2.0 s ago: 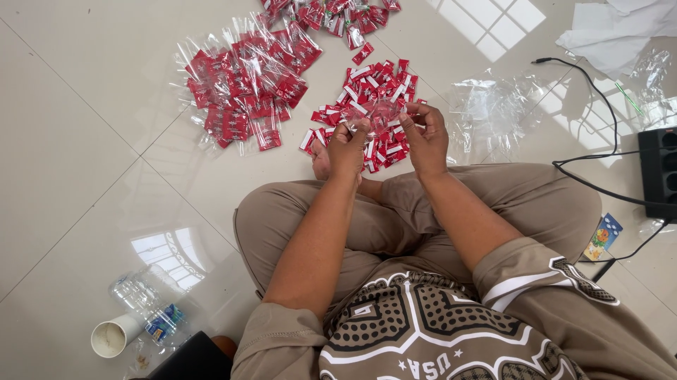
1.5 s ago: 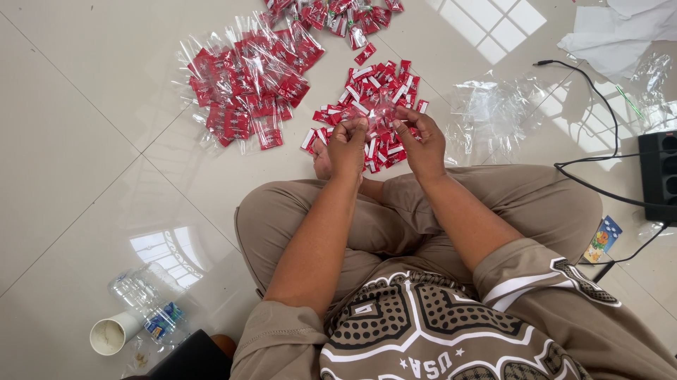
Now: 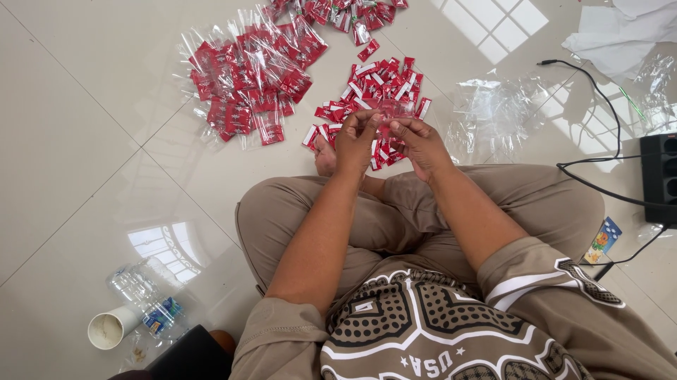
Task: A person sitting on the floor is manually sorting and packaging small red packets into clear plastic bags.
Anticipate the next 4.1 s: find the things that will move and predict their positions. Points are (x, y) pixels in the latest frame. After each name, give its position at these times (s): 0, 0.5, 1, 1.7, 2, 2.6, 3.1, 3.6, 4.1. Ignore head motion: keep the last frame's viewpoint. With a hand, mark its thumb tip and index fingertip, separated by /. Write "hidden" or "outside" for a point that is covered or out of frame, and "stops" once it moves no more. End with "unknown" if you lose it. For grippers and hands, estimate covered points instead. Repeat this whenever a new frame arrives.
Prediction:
clear plastic bag: (388, 114) (378, 116) (376, 125) (377, 127) (374, 131) (367, 131) (379, 136) (370, 133) (340, 125)
left hand: (377, 115)/(375, 111) (357, 107)/(359, 99) (349, 118)/(356, 113) (359, 107)/(364, 93) (352, 110)/(358, 93) (336, 107)/(348, 95) (350, 110)/(364, 95) (343, 111)/(351, 96) (307, 111)/(310, 98)
right hand: (391, 125)/(390, 119) (395, 119)/(385, 114) (390, 140)/(375, 127) (375, 150)/(368, 137) (368, 152)/(370, 132) (376, 159)/(362, 139) (375, 162)/(369, 122) (379, 161)/(361, 131) (402, 138)/(380, 119)

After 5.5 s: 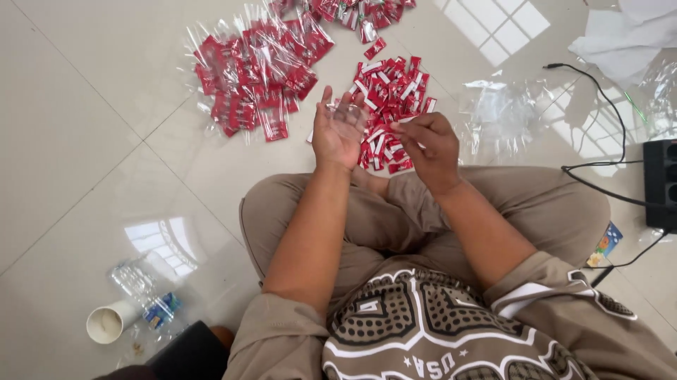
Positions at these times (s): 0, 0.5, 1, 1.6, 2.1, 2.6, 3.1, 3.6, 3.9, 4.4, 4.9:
clear plastic bag: (347, 117) (359, 117) (374, 120) (377, 123) (382, 124) (376, 127) (371, 129) (363, 119) (362, 115) (352, 111) (351, 109)
small red packet: (401, 126) (373, 127) (367, 106) (367, 101) (372, 99) (369, 105) (364, 109) (357, 106) (353, 103) (342, 100) (340, 99)
left hand: (316, 99)/(327, 85) (331, 104)/(341, 91) (349, 97)/(361, 82) (355, 103)/(365, 85) (361, 104)/(378, 93) (365, 103)/(368, 105) (360, 109)/(364, 110) (347, 107)/(351, 108) (338, 108)/(341, 108) (330, 104)/(334, 100) (329, 104)/(333, 99)
right hand: (401, 130)/(396, 122) (386, 141)/(380, 135) (393, 134)/(382, 118) (398, 139)/(378, 113) (397, 139)/(377, 112) (396, 141)/(374, 116) (391, 147)/(369, 119) (392, 144)/(367, 122) (400, 137)/(379, 124) (389, 152)/(378, 139) (398, 123)/(397, 115)

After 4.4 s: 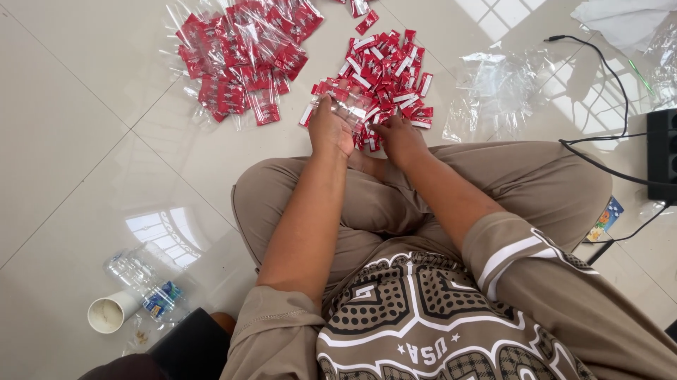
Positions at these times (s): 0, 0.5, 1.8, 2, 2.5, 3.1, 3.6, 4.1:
clear plastic bag: (347, 102) (346, 101) (363, 109) (370, 110) (370, 111) (347, 104) (350, 101) (351, 100)
small red packet: (336, 91) (334, 90) (356, 92) (364, 93) (366, 95) (336, 91) stops
small red packet: hidden (403, 113) (383, 115) (384, 112) (368, 105) (335, 102) (338, 101) (339, 98)
left hand: (324, 96)/(328, 92) (323, 96)/(327, 91) (338, 93)/(353, 81) (338, 87)/(362, 78) (355, 84)/(365, 90) (319, 93)/(334, 82) stops
right hand: (387, 143)/(375, 130) (395, 113)/(393, 104) (388, 126)/(370, 118) (382, 127)/(362, 112) (384, 125)/(364, 107) (402, 120)/(380, 98) (395, 146)/(390, 139) (393, 117)/(398, 109)

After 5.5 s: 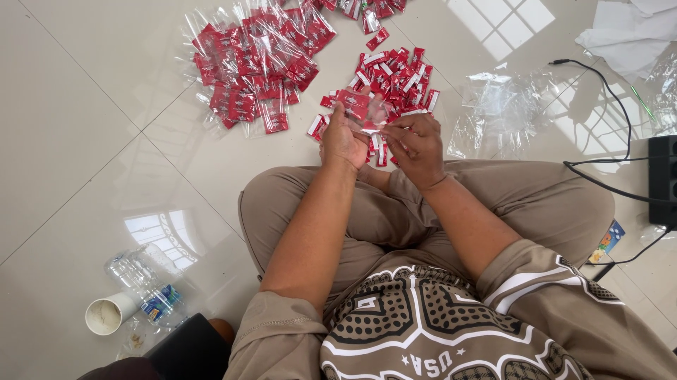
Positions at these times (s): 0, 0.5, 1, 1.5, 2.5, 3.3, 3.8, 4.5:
clear plastic bag: (363, 111) (374, 111) (383, 113) stops
small red packet: (353, 100) (364, 98) (377, 100) (376, 98) (376, 98) (371, 95) hidden hidden
small red packet: (354, 110) (364, 108) (373, 108) (372, 107) (373, 106) (370, 106) hidden hidden
left hand: (335, 100)/(348, 89) (342, 96)/(361, 84) (353, 97)/(381, 93) (358, 100)/(371, 85) (363, 92)/(376, 92) (357, 103)/(371, 98) (375, 110)/(371, 100) (374, 110)/(370, 108)
right hand: (387, 133)/(381, 129) (398, 131)/(372, 124) (390, 146)/(364, 122) (391, 147)/(366, 124) (401, 137)/(380, 119) (386, 132)/(382, 113) (400, 118)/(399, 109) (396, 119)/(397, 105)

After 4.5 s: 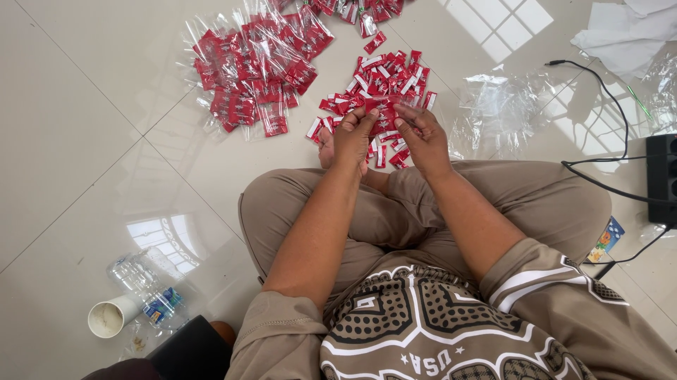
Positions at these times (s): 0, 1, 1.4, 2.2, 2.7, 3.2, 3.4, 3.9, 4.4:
clear plastic bag: (383, 112) (384, 115) (388, 118) (390, 111) (392, 121) (408, 135) (395, 122) (333, 76) (289, 65)
left hand: (373, 112)/(370, 109) (385, 117)/(377, 115) (387, 120)/(382, 119) (374, 110)/(370, 107) (392, 120)/(389, 116) (392, 139)/(392, 137) (388, 131)/(388, 128) (324, 85)/(324, 81) (286, 77)/(274, 72)
right hand: (395, 120)/(396, 107) (397, 119)/(399, 120) (397, 117)/(400, 113) (405, 112)/(420, 90) (397, 117)/(402, 106) (433, 101)/(424, 103) (406, 111)/(408, 109) (430, 99)/(429, 88) (488, 110)/(488, 101)

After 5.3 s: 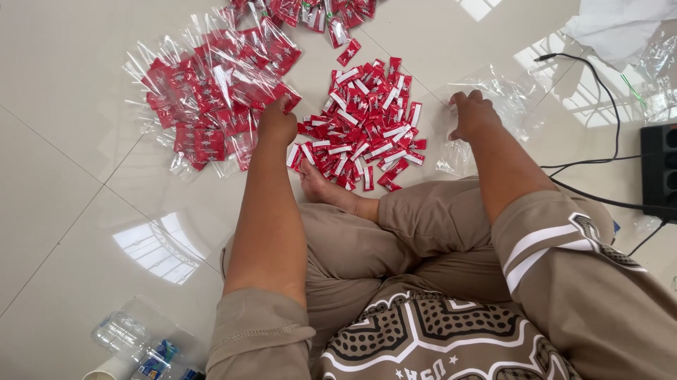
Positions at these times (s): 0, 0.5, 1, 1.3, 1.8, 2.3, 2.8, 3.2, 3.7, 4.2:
clear plastic bag: (471, 106) (455, 102) (424, 97) (414, 84) (376, 140) (349, 117) (363, 128) (344, 121) (346, 117) (364, 131)
left hand: (288, 117)/(287, 102) (296, 109)/(291, 95) (324, 127)/(319, 105) (351, 135)/(344, 113) (357, 138)/(365, 123) (336, 128)/(345, 115) (352, 132)/(356, 113) (333, 126)/(335, 111) (323, 125)/(341, 113) (353, 131)/(359, 118)
right hand: (452, 137)/(456, 105) (459, 114)/(459, 115) (425, 124)/(417, 112) (418, 100)/(416, 95) (371, 133)/(380, 92) (342, 161)/(338, 126) (367, 120)/(368, 113) (347, 164)/(335, 150) (342, 164)/(336, 132) (372, 126)/(375, 120)

